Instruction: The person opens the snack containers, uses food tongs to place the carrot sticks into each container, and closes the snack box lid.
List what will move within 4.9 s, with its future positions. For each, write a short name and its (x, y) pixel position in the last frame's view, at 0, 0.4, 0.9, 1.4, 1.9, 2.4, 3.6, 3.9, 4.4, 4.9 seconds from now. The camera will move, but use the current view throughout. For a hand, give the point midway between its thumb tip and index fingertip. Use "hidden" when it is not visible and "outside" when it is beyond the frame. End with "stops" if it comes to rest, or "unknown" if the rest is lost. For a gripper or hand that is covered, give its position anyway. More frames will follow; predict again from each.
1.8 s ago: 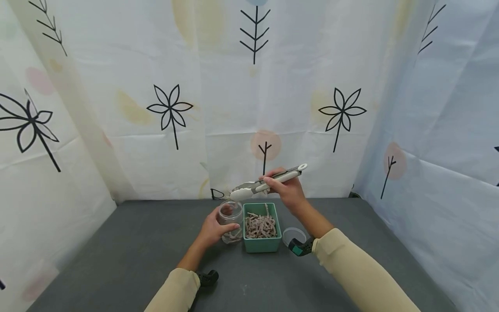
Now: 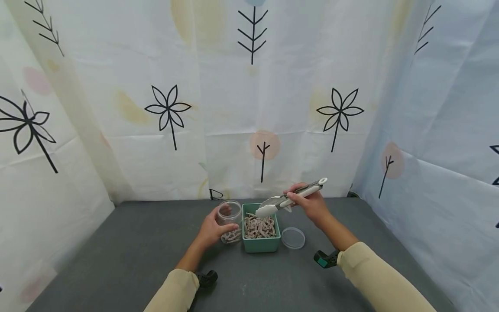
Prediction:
white-tipped metal food tongs: (291, 198) (291, 206) (284, 214) (285, 212) (285, 211) (284, 214) (286, 214) (287, 211) (291, 203) (289, 194)
right hand: (287, 193) (288, 202) (280, 211) (280, 209) (281, 209) (278, 213) (282, 212) (282, 209) (286, 202) (284, 193)

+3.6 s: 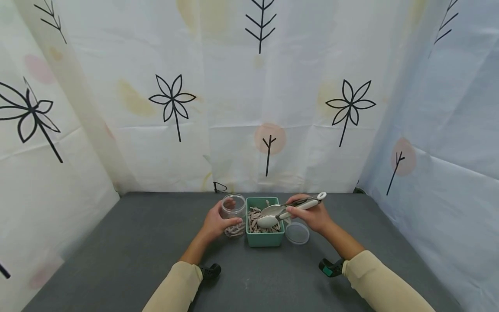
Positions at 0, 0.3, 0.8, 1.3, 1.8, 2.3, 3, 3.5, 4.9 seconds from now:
white-tipped metal food tongs: (292, 210) (293, 206) (296, 199) (295, 190) (278, 180) (265, 185) (275, 185) (291, 186) (288, 207)
small bunch of beige sticks: hidden hidden hidden (260, 195) (240, 188) (227, 199) hidden hidden hidden
right hand: (287, 207) (288, 204) (292, 197) (290, 188) (272, 178) (259, 183) (272, 182) (288, 184) (284, 204)

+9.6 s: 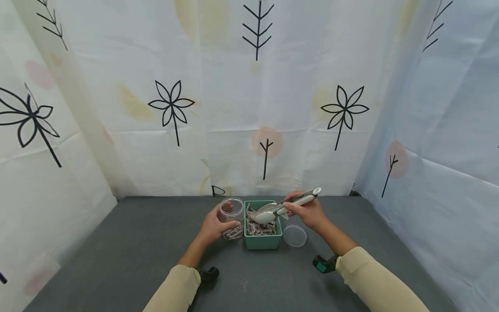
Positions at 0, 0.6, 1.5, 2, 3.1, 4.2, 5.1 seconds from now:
white-tipped metal food tongs: (287, 205) (292, 197) (275, 185) (269, 191) (289, 195) (280, 209) (279, 210)
small bunch of beige sticks: (253, 214) (253, 203) (231, 197) (227, 199) hidden hidden hidden
right hand: (283, 204) (289, 194) (272, 182) (266, 188) (287, 191) (277, 205) (274, 207)

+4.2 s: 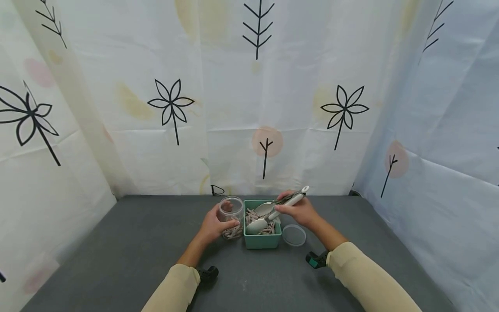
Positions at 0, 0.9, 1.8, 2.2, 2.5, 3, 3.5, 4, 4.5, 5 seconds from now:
white-tipped metal food tongs: (279, 209) (278, 210) (287, 198) (289, 188) (282, 184) (281, 181) (267, 186) (266, 190) (279, 187) (287, 197)
small bunch of beige sticks: hidden hidden (253, 206) (251, 195) (243, 189) (241, 186) (228, 191) (228, 203) hidden hidden
right hand: (276, 205) (273, 207) (282, 195) (284, 185) (278, 179) (277, 177) (264, 182) (262, 188) (277, 184) (284, 194)

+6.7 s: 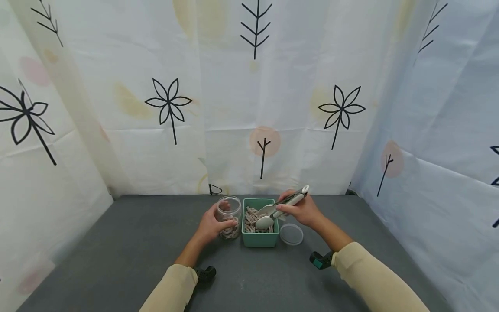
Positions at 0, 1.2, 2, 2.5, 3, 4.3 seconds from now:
white-tipped metal food tongs: (282, 207) (284, 189) (260, 185) (260, 188) (258, 188) (263, 193)
small bunch of beige sticks: hidden (256, 205) (228, 202) (227, 203) (226, 204) (228, 207)
right hand: (277, 206) (278, 186) (256, 181) (257, 182) (256, 183) (261, 189)

